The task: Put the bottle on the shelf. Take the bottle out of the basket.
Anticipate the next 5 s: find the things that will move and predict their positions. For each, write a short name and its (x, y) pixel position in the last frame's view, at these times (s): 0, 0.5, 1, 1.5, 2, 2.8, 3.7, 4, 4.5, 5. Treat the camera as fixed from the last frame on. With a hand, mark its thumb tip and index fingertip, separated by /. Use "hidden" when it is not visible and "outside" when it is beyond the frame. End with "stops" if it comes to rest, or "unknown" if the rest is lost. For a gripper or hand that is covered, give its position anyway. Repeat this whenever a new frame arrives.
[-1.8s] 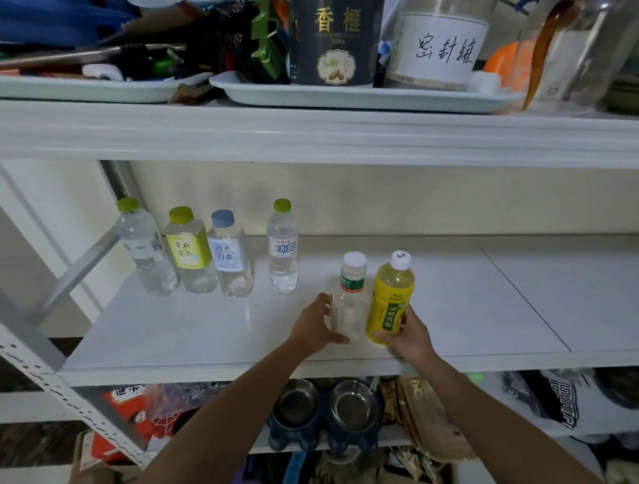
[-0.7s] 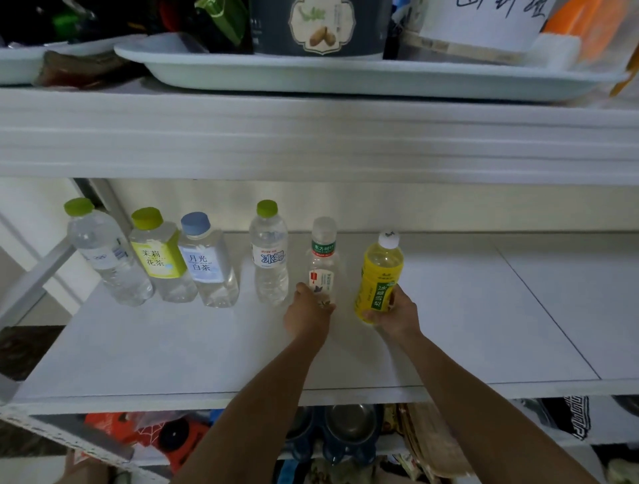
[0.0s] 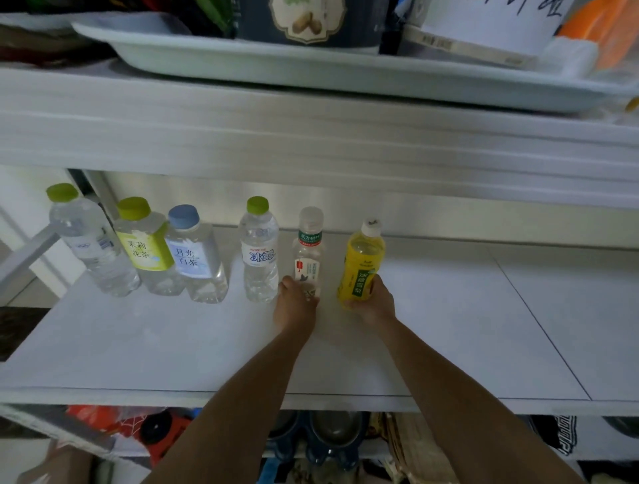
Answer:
left hand: (316, 297)/(295, 285) (312, 337)/(291, 304) (300, 389)/(284, 332) outside unknown
right hand: (343, 299)/(358, 281) (346, 345)/(375, 307) (355, 409)/(384, 346) outside/(340, 474) unknown

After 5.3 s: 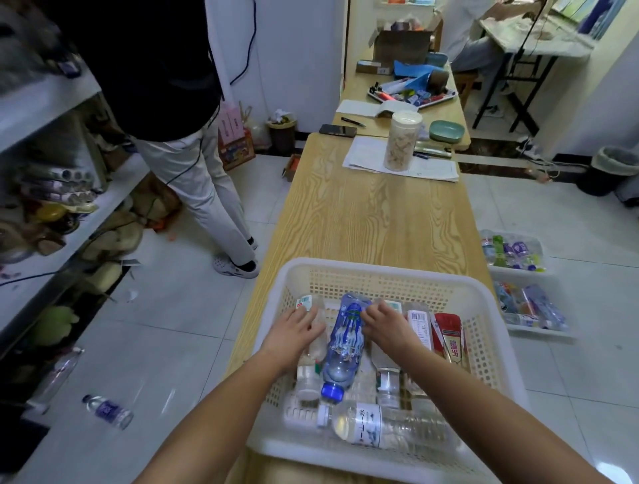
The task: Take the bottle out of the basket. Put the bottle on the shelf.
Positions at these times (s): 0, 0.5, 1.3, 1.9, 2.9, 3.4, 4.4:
clear tea bottle with green neck band and butterfly label: (310, 342) (310, 322) (313, 332) (320, 321) outside hidden hidden
clear tea bottle with green neck band and dark red label art: (387, 351) (388, 350) (385, 349) (442, 380) outside hidden hidden
left hand: (299, 349)/(323, 316) (335, 317)/(309, 293) (310, 351)/(308, 301) (338, 338)/(318, 304) outside unknown
right hand: (389, 339)/(365, 321) (381, 359)/(364, 347) (393, 360)/(370, 328) (449, 334)/(423, 338) outside unknown

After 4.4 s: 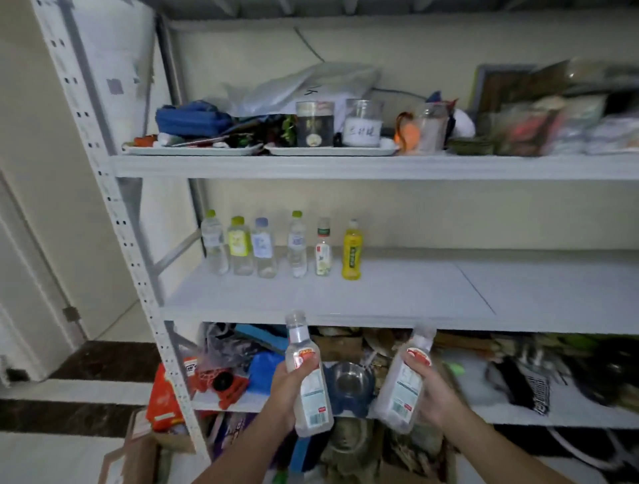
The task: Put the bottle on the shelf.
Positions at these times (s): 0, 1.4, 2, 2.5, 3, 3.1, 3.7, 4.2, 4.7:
clear tea bottle with green neck band and butterfly label: (308, 377) (363, 261) (379, 271) (378, 265) (380, 257) (380, 256) stops
clear tea bottle with green neck band and dark red label art: (406, 379) (420, 262) (419, 268) (417, 263) (412, 256) (410, 255) stops
left hand: (323, 359)/(313, 365) (381, 270)/(356, 261) (386, 299)/(368, 285) (386, 288)/(365, 280) (385, 280)/(368, 275) (385, 279)/(368, 274) (385, 276)/(363, 269) (384, 279)/(362, 272) (323, 342)/(295, 314)
right hand: (392, 358)/(394, 363) (407, 281)/(426, 262) (409, 306)/(421, 287) (406, 297)/(416, 284) (404, 285)/(413, 278) (403, 284)/(412, 278) (398, 277)/(409, 274) (403, 283)/(412, 282) (341, 324)/(343, 316)

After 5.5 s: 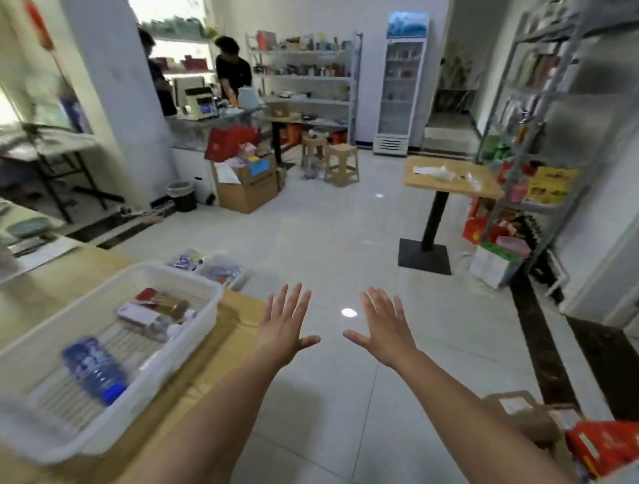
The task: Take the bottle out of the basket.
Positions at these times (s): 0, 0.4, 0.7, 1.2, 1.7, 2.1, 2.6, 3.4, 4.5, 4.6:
blue bottle with blue cap: (94, 369) (94, 369) (94, 369) (94, 369) (94, 369) (94, 369) (94, 369) (64, 365) (73, 380) (71, 381)
clear white-capped bottle with red and white label: (148, 321) (148, 321) (148, 321) (148, 321) (148, 321) (148, 321) (148, 321) (108, 325) (117, 348) (112, 346)
left hand: (318, 344)/(304, 293) (239, 306)/(215, 273) (183, 344)/(146, 319) (74, 387)/(55, 362) (73, 390)/(91, 337) (81, 379)/(105, 334) (86, 381)/(105, 345) (80, 345)/(56, 371) (94, 378)/(66, 391) (93, 378)/(63, 391)
right hand: (345, 331)/(363, 288) (270, 285)/(285, 273) (233, 321)/(235, 297) (201, 314)/(168, 295) (164, 313)/(129, 311) (154, 313)/(120, 326) (159, 318)/(123, 333) (97, 309)/(110, 323) (96, 364)/(123, 350) (97, 366)/(123, 340)

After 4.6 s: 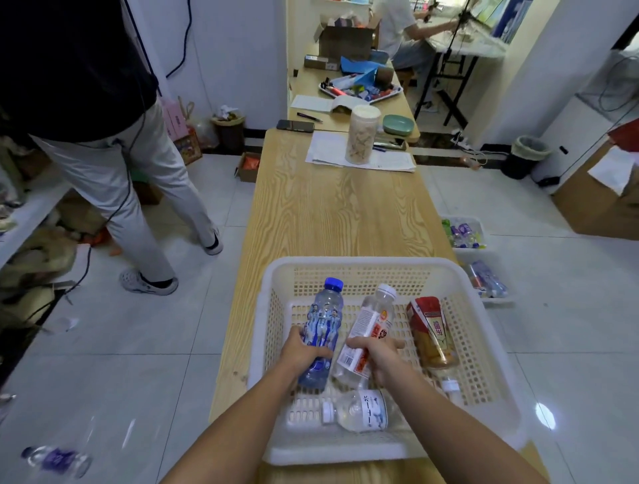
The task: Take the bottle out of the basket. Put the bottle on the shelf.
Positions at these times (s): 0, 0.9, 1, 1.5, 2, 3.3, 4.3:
blue bottle with blue cap: (321, 334) (575, 396) outside hidden hidden hidden hidden
clear white-capped bottle with red and white label: (365, 336) outside outside hidden hidden hidden hidden
left hand: (333, 356)/(311, 334) (584, 439)/(538, 380) outside unknown
right hand: (343, 347)/(376, 337) (607, 451)/outside outside unknown

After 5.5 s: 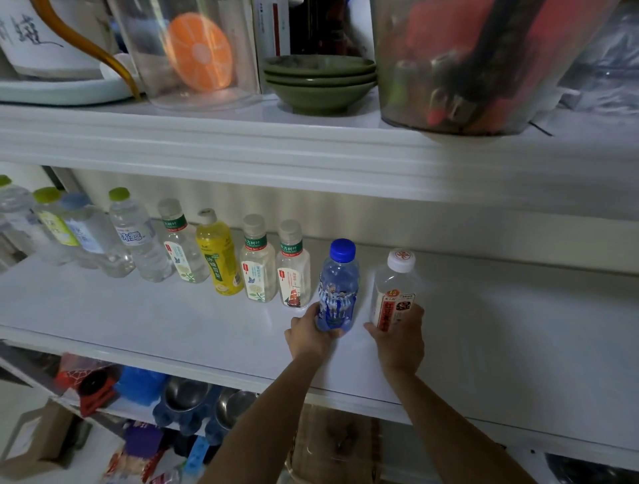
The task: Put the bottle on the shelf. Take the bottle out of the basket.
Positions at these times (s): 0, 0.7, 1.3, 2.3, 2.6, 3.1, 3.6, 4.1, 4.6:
blue bottle with blue cap: (338, 287) (337, 279) (339, 271) (341, 274) (341, 274) hidden hidden hidden hidden
clear white-capped bottle with red and white label: (394, 295) (391, 290) (379, 279) (376, 290) hidden hidden hidden hidden hidden
left hand: (336, 323)/(320, 305) (337, 338)/(320, 310) (328, 335)/(342, 299) (236, 382)/(215, 334) outside unknown
right hand: (364, 324)/(405, 310) (374, 333)/(402, 293) (365, 312)/(384, 288) (284, 362)/(319, 310) outside/(21, 412) unknown

